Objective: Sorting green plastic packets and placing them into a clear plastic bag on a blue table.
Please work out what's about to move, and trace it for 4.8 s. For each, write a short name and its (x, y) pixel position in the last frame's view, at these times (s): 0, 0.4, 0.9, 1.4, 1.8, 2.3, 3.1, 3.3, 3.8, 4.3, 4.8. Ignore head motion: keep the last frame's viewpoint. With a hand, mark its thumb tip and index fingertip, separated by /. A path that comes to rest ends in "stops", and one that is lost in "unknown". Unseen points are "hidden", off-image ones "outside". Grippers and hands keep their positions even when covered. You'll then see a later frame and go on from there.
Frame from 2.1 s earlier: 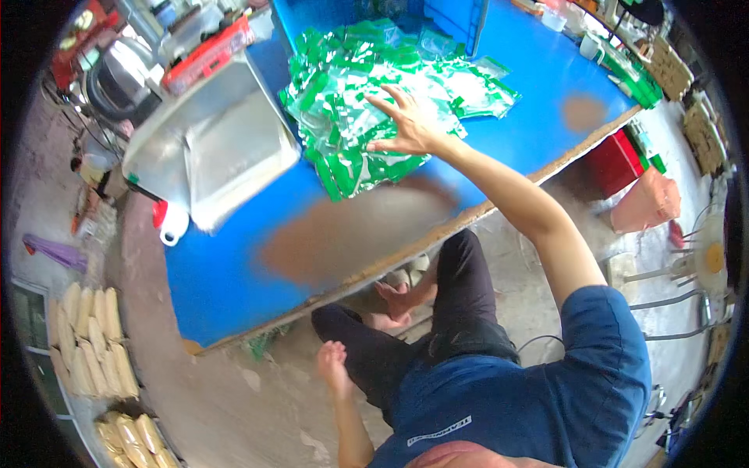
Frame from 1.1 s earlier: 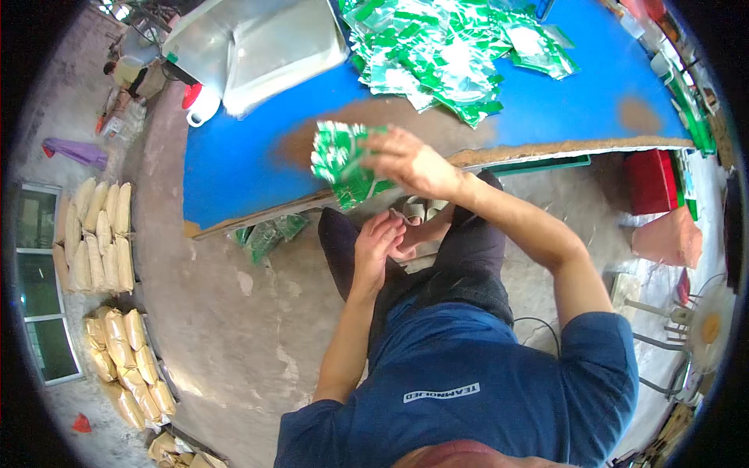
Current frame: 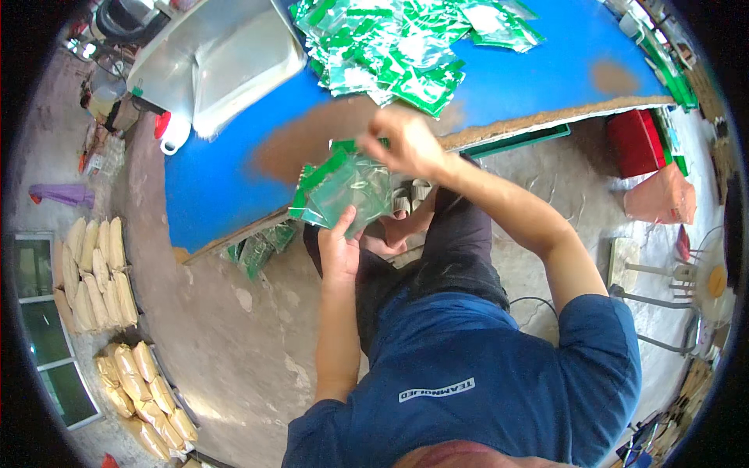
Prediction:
stack of green plastic packets: (343, 191) (345, 205) (346, 200) (335, 207) (319, 213) (345, 197) (324, 204) (315, 207) (301, 210) (336, 193) (347, 202)
left hand: (349, 209)/(341, 196) (353, 226)/(349, 209) (358, 226)/(352, 204) (342, 223)/(343, 205) (322, 236)/(320, 215) (352, 225)/(349, 200) (337, 225)/(332, 208) (329, 227)/(323, 207) (314, 235)/(306, 217) (341, 229)/(336, 207) (348, 225)/(351, 204)
right hand: (364, 155)/(367, 127) (417, 83)/(416, 79) (431, 71)/(431, 64) (371, 184)/(368, 165) (396, 97)/(388, 104) (371, 180)/(363, 153) (362, 193)/(342, 179) (330, 125)/(328, 103) (329, 202)/(329, 187) (381, 97)/(399, 87) (393, 207)/(368, 197)

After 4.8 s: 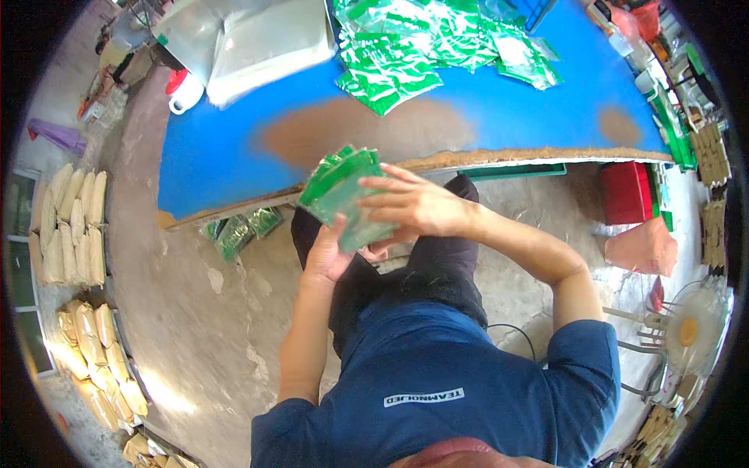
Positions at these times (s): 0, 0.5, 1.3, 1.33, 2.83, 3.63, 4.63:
stack of green plastic packets: (349, 197) (312, 221) (343, 180) (339, 180) (307, 215) (314, 198) (345, 191)
left hand: (348, 219)/(353, 199) (322, 251)/(316, 227) (342, 215)/(344, 191) (343, 212)/(344, 188) (304, 241)/(308, 219) (310, 234)/(316, 213) (343, 229)/(342, 206)
right hand: (397, 210)/(376, 194) (356, 185)/(355, 128) (393, 139)/(385, 134) (389, 142)/(382, 138) (346, 169)/(342, 140) (374, 75)/(372, 59) (385, 179)/(378, 162)

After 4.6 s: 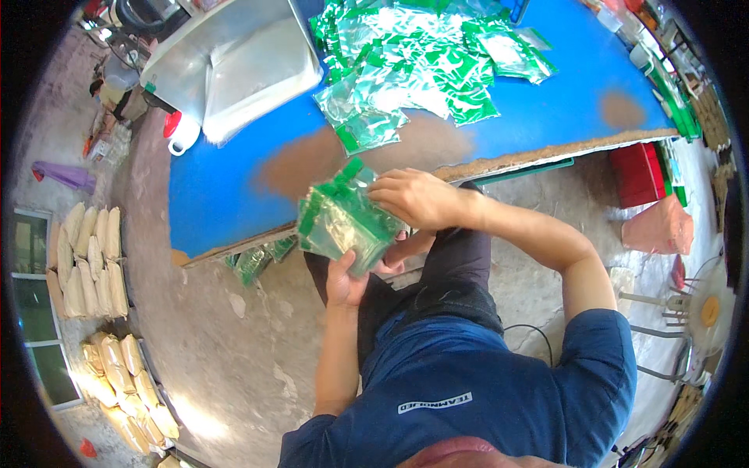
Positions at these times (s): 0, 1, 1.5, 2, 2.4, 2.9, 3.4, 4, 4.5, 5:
stack of green plastic packets: (346, 218) (317, 232) (332, 237) (310, 239) (318, 232) (323, 228) (340, 230) (338, 144) (338, 138) (342, 149)
left hand: (349, 254)/(347, 231) (317, 271)/(320, 245) (337, 273)/(341, 243) (315, 275)/(312, 245) (319, 273)/(321, 243) (315, 268)/(322, 244) (319, 268)/(335, 238) (349, 177)/(333, 141) (352, 174)/(291, 127) (359, 173)/(300, 121)
right hand: (383, 202)/(374, 185) (350, 182)/(347, 156) (362, 211)/(348, 196) (350, 188)/(324, 174) (354, 120)/(360, 92) (397, 108)/(414, 79) (438, 84)/(445, 71) (362, 181)/(359, 105) (360, 177)/(372, 101) (354, 178)/(358, 112)

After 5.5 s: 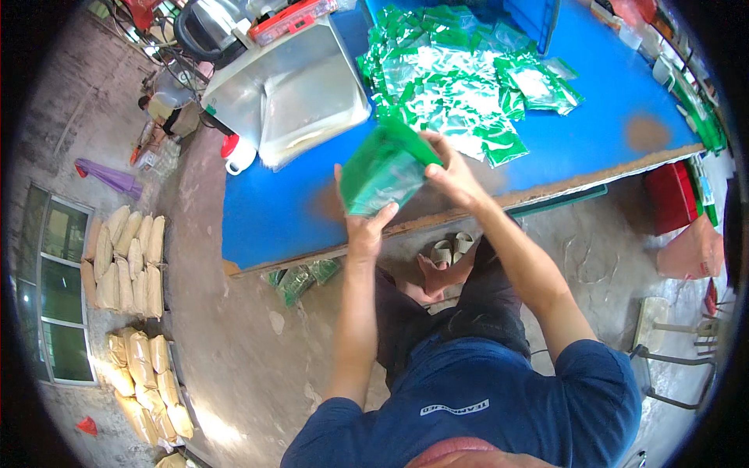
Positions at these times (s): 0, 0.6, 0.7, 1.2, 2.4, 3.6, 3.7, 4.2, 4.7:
stack of green plastic packets: (386, 170) (392, 184) (389, 183) (383, 207) (451, 176) (440, 178) (431, 185) (377, 218) (386, 249)
clear plastic bag: hidden hidden hidden hidden (311, 108) (290, 108) (275, 128) (324, 203) (395, 222)
left hand: (400, 206)/(350, 165) (398, 216)/(351, 166) (395, 216)/(351, 167) (395, 226)/(363, 182) (340, 124)/(332, 127) (296, 77)/(284, 83) (303, 91)/(291, 98) (343, 168)/(340, 178) (430, 190)/(436, 177)
right hand: (419, 175)/(416, 139) (404, 199)/(405, 157) (403, 201)/(405, 162) (390, 221)/(377, 175) (465, 164)/(450, 160) (449, 162)/(435, 163) (443, 166)/(433, 161) (378, 195)/(371, 198) (355, 207)/(351, 187)

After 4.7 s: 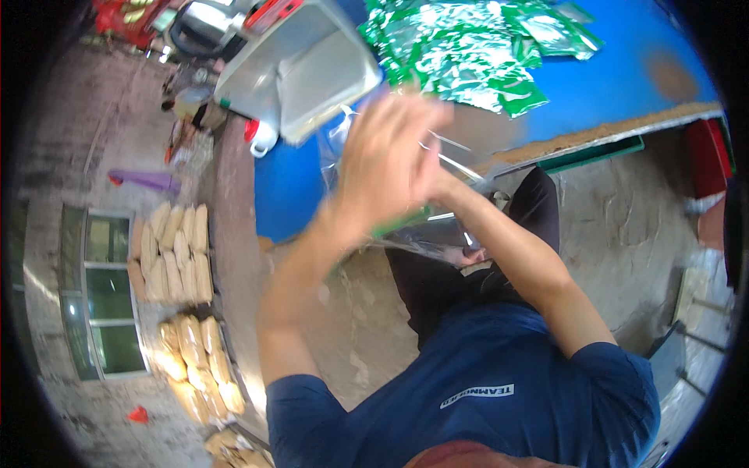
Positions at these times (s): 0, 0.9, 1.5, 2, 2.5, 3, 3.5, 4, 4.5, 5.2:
stack of green plastic packets: (398, 211) (403, 200) (391, 178) (377, 186) (359, 164) (333, 182) (311, 182) stops
clear plastic bag: (392, 181) (446, 203) (422, 175) (411, 205) (382, 195) (354, 210) (322, 204) stops
stack of green plastic packets: hidden hidden hidden hidden hidden (456, 91) (402, 150) (433, 173) (438, 179) (427, 194)
left hand: (425, 145)/(429, 131) (320, 201)/(336, 186) (340, 189)/(361, 179) (336, 197)/(345, 191) (370, 169)/(359, 144) (343, 199)/(333, 171) (322, 205)/(316, 187) (440, 195)/(434, 183) (450, 202)/(450, 192) (438, 215)/(438, 202)
right hand: (361, 172)/(358, 153) (386, 186)/(383, 190) (437, 128)/(390, 151) (400, 163)/(388, 169) (418, 194)/(410, 194) (439, 92)/(447, 60) (412, 195)/(402, 150) (488, 115)/(502, 102) (467, 156)/(471, 158) (491, 137)/(491, 112)

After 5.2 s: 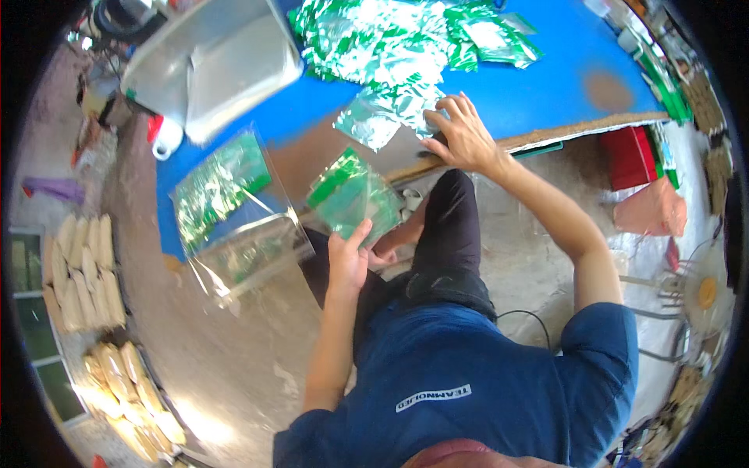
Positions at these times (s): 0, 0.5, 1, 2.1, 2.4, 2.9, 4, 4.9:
stack of green plastic packets: (353, 197) (336, 202) (346, 192) (344, 226) (346, 217) (332, 225) (336, 211) (328, 205)
left hand: (367, 219)/(365, 204) (349, 218)/(344, 204) (364, 219)/(364, 203) (354, 245)/(353, 220) (355, 244)/(354, 218) (339, 251)/(334, 229) (345, 234)/(341, 212) (334, 237)/(331, 216)
right hand: (427, 137)/(429, 111) (364, 158)/(365, 146) (388, 179)/(379, 161) (418, 170)/(425, 162) (370, 36)/(378, 7) (362, 97)/(376, 65) (351, 174)/(342, 160) (346, 110)/(357, 86)

